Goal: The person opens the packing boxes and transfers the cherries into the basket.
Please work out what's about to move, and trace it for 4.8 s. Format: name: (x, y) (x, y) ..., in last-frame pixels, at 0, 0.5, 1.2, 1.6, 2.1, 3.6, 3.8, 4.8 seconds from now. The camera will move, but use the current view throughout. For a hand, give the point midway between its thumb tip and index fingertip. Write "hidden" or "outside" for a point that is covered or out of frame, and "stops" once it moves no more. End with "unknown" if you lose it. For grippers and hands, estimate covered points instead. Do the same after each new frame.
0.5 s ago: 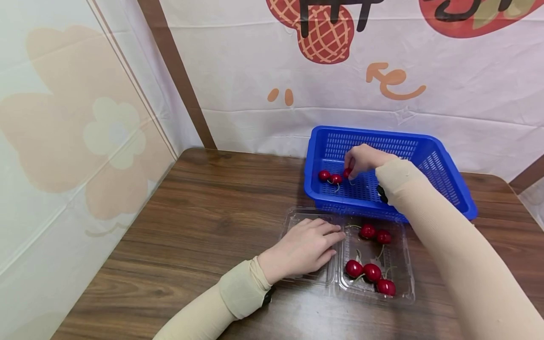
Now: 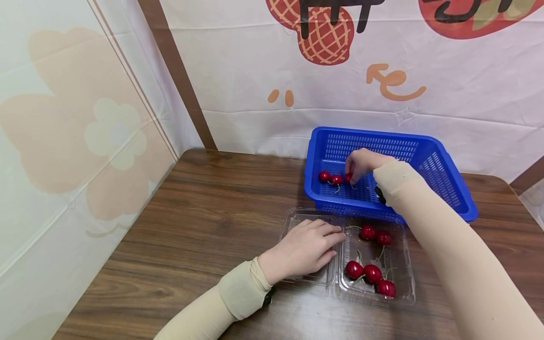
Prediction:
right hand: (338, 179) (338, 180) (336, 180) (336, 180) (339, 176) (351, 166) (352, 169) (366, 180)

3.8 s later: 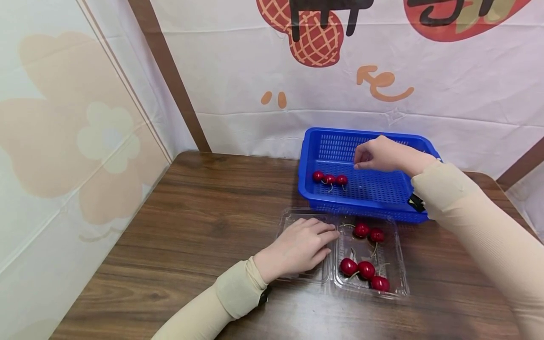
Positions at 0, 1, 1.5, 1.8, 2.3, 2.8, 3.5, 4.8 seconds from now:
right hand: (344, 168) (358, 179) (365, 187) (364, 195) (359, 208) (355, 223) (348, 242) (337, 267)

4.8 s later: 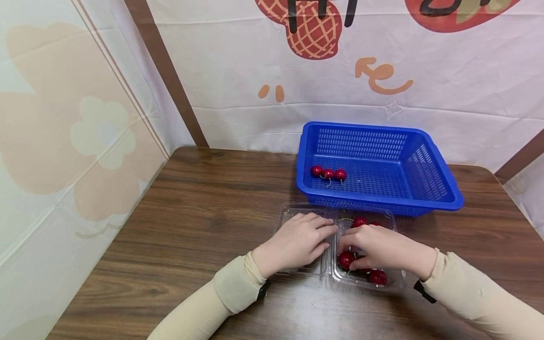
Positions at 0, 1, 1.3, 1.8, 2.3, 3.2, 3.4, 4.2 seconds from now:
red cherry with stem: (346, 260) (345, 259) (345, 257) (349, 251) (354, 246) (363, 234) (364, 230) (366, 219)
right hand: (334, 262) (331, 263) (330, 261) (335, 255) (339, 249) (348, 237) (349, 234) (350, 222)

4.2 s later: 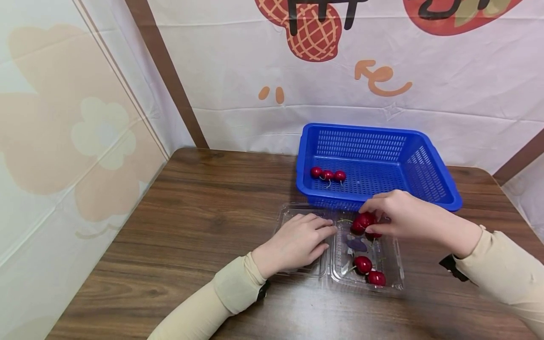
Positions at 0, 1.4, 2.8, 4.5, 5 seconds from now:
red cherry with stem: (366, 220) (365, 198) (360, 171) (353, 162) (354, 164)
right hand: (350, 223) (349, 203) (346, 176) (341, 166) (342, 167)

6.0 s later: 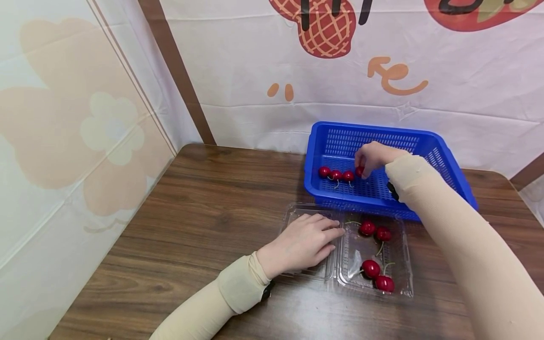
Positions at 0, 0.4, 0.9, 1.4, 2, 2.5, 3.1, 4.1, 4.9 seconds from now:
right hand: (348, 173) (348, 176) (349, 178) (348, 179) (347, 177) (350, 174) (355, 164) (368, 162) (378, 179)

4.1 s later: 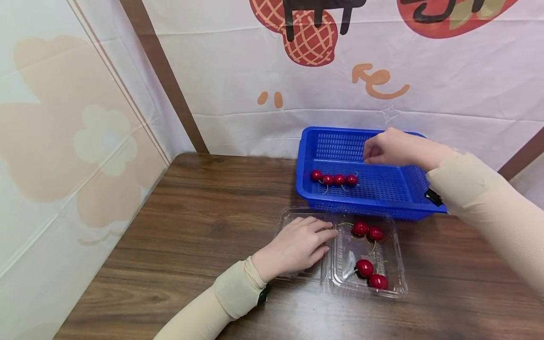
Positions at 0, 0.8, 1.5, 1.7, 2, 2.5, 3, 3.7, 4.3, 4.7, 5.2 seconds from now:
right hand: (355, 163) (365, 179) (364, 204) (362, 212) (360, 224) (356, 238) (353, 250) (353, 265) (348, 267) stops

